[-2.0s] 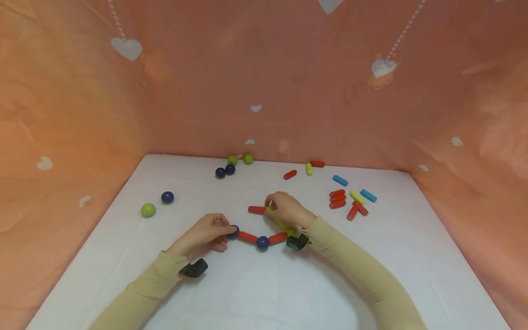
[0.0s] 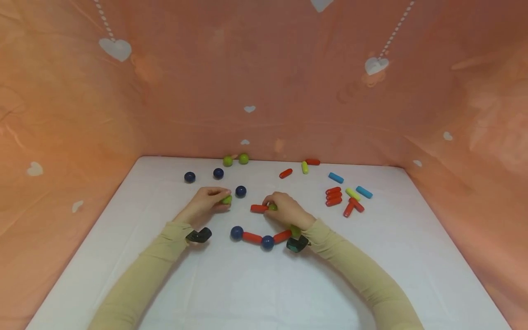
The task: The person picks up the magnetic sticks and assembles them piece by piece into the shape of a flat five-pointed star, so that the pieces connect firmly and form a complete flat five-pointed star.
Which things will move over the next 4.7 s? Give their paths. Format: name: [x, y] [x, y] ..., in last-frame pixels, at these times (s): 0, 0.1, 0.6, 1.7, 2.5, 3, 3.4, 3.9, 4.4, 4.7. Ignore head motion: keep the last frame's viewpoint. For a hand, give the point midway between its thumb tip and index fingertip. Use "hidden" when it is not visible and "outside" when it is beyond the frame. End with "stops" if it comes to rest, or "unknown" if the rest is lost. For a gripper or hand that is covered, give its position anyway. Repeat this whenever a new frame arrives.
magnetic stick-and-ball assembly: [268, 234] [268, 234] [269, 233] [269, 233] [265, 240] [256, 230] [256, 229] stops
green magnetic ball: [226, 199] [234, 200] [246, 205] [251, 206] [283, 207] [288, 219] stops
red magnetic stick: [334, 202] [334, 202] [334, 202] [334, 202] [334, 202] [334, 203] [334, 204] [310, 190] [274, 201] [270, 202]
left hand: [226, 194] [233, 199] [244, 204] [240, 225] [246, 216] [249, 204] [250, 205] [251, 201] stops
right hand: [260, 210] [260, 210] [260, 208] [262, 210] [277, 211] [306, 208] [329, 205] [303, 192] [267, 200] [264, 200]

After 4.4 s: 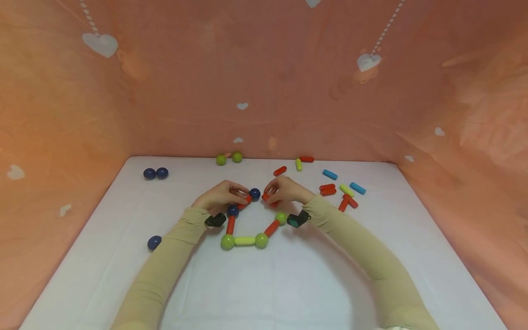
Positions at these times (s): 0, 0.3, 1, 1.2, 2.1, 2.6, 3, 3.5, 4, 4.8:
magnetic stick-and-ball assembly: [250, 226] [251, 224] [251, 223] [253, 222] [253, 220] [253, 219] [253, 219] [253, 220] [253, 219] [274, 216]
green magnetic ball: [281, 217] [280, 218] [282, 220] [280, 211] [279, 209] [278, 208] [278, 209] [278, 209] [278, 209] [259, 238]
dark blue magnetic ball: [154, 243] [154, 243] [154, 243] [154, 243] [154, 243] [154, 243] [131, 272] [192, 204] [211, 179] [213, 175]
red magnetic stick: [269, 199] [264, 200] [266, 200] [265, 198] [267, 202] [268, 202] [268, 202] hidden hidden [276, 237]
left hand: [245, 199] [246, 196] [258, 199] [258, 198] [141, 257] [133, 280] [142, 290] [192, 210] [211, 180] [215, 179]
right hand: [262, 199] [258, 198] [276, 215] [274, 210] [268, 190] [248, 194] [244, 197] [242, 202] [244, 201] [283, 212]

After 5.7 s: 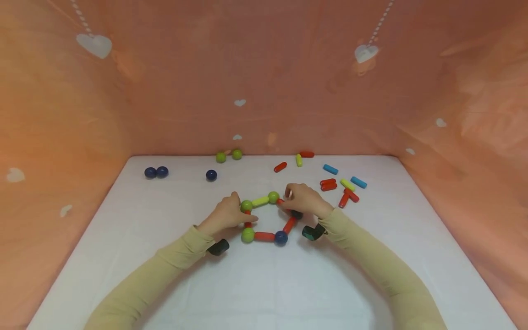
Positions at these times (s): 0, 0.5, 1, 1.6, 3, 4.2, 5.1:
magnetic stick-and-ball assembly: [269, 217] [263, 219] [262, 218] [261, 218] [263, 222] [256, 223] [256, 224]
green magnetic ball: [248, 236] [236, 229] [233, 225] [232, 223] [233, 221] [230, 211] [232, 216]
red magnetic stick: [264, 237] [249, 235] [245, 231] [245, 231] [244, 230] [234, 230] [234, 230]

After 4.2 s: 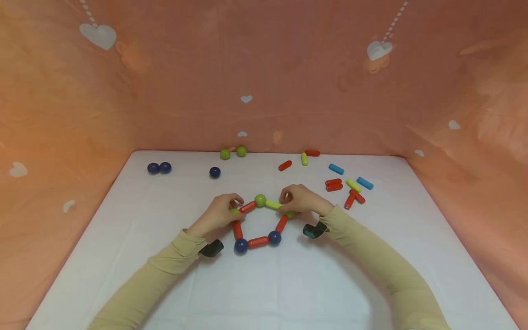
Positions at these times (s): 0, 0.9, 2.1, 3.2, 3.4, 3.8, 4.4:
magnetic stick-and-ball assembly: [260, 223] [260, 224] [260, 224] [250, 232] [244, 234] [231, 232] [232, 232]
green magnetic ball: [234, 210] [236, 216] [236, 214] [223, 228] [216, 236] [205, 246] [204, 247]
red magnetic stick: [238, 230] [237, 230] [237, 229] [229, 243] [225, 249] [219, 254] [220, 256]
red magnetic stick: [285, 165] [285, 165] [272, 186] [255, 193] [242, 194] [215, 198] [217, 199]
left hand: [242, 211] [245, 206] [256, 202] [249, 199] [237, 201] [212, 203] [213, 205]
right hand: [277, 208] [280, 198] [268, 189] [254, 188] [253, 186] [252, 174] [235, 155]

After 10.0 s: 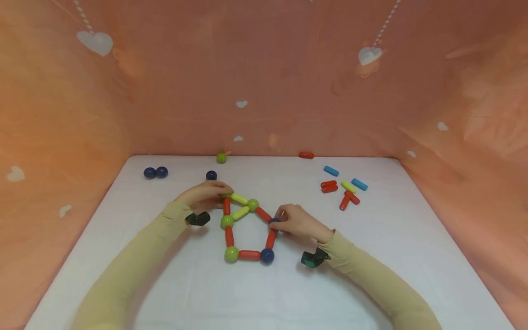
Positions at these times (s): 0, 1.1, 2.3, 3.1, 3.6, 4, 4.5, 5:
magnetic stick-and-ball assembly: [248, 228] [253, 222] [254, 219] stops
green magnetic ball: [232, 254] [270, 246] [272, 241] [272, 242] [272, 241] [271, 242] [272, 242] [285, 229]
red magnetic stick: [249, 255] [280, 233] [281, 228] [282, 229] [281, 229] [281, 230] [282, 229] [286, 215]
red magnetic stick: [227, 206] [225, 226] [228, 223] [228, 222] [228, 222] [229, 222] [228, 223] [238, 235]
green magnetic ball: [226, 194] [213, 220] [215, 218] [217, 214] [217, 214] [218, 214] [217, 216] [221, 236]
yellow magnetic stick: [239, 199] [226, 212] [226, 211] [229, 208] [229, 207] [230, 206] [230, 207] [230, 221]
red magnetic stick: [329, 189] [329, 189] [330, 191] [249, 184] [246, 186] [245, 186] [244, 185] [234, 193]
left hand: [229, 193] [233, 206] [233, 202] [236, 201] [238, 199] [241, 196] [239, 196] [234, 202]
right hand: [270, 225] [266, 201] [323, 192] [245, 179] [243, 180] [242, 180] [273, 205] [264, 197]

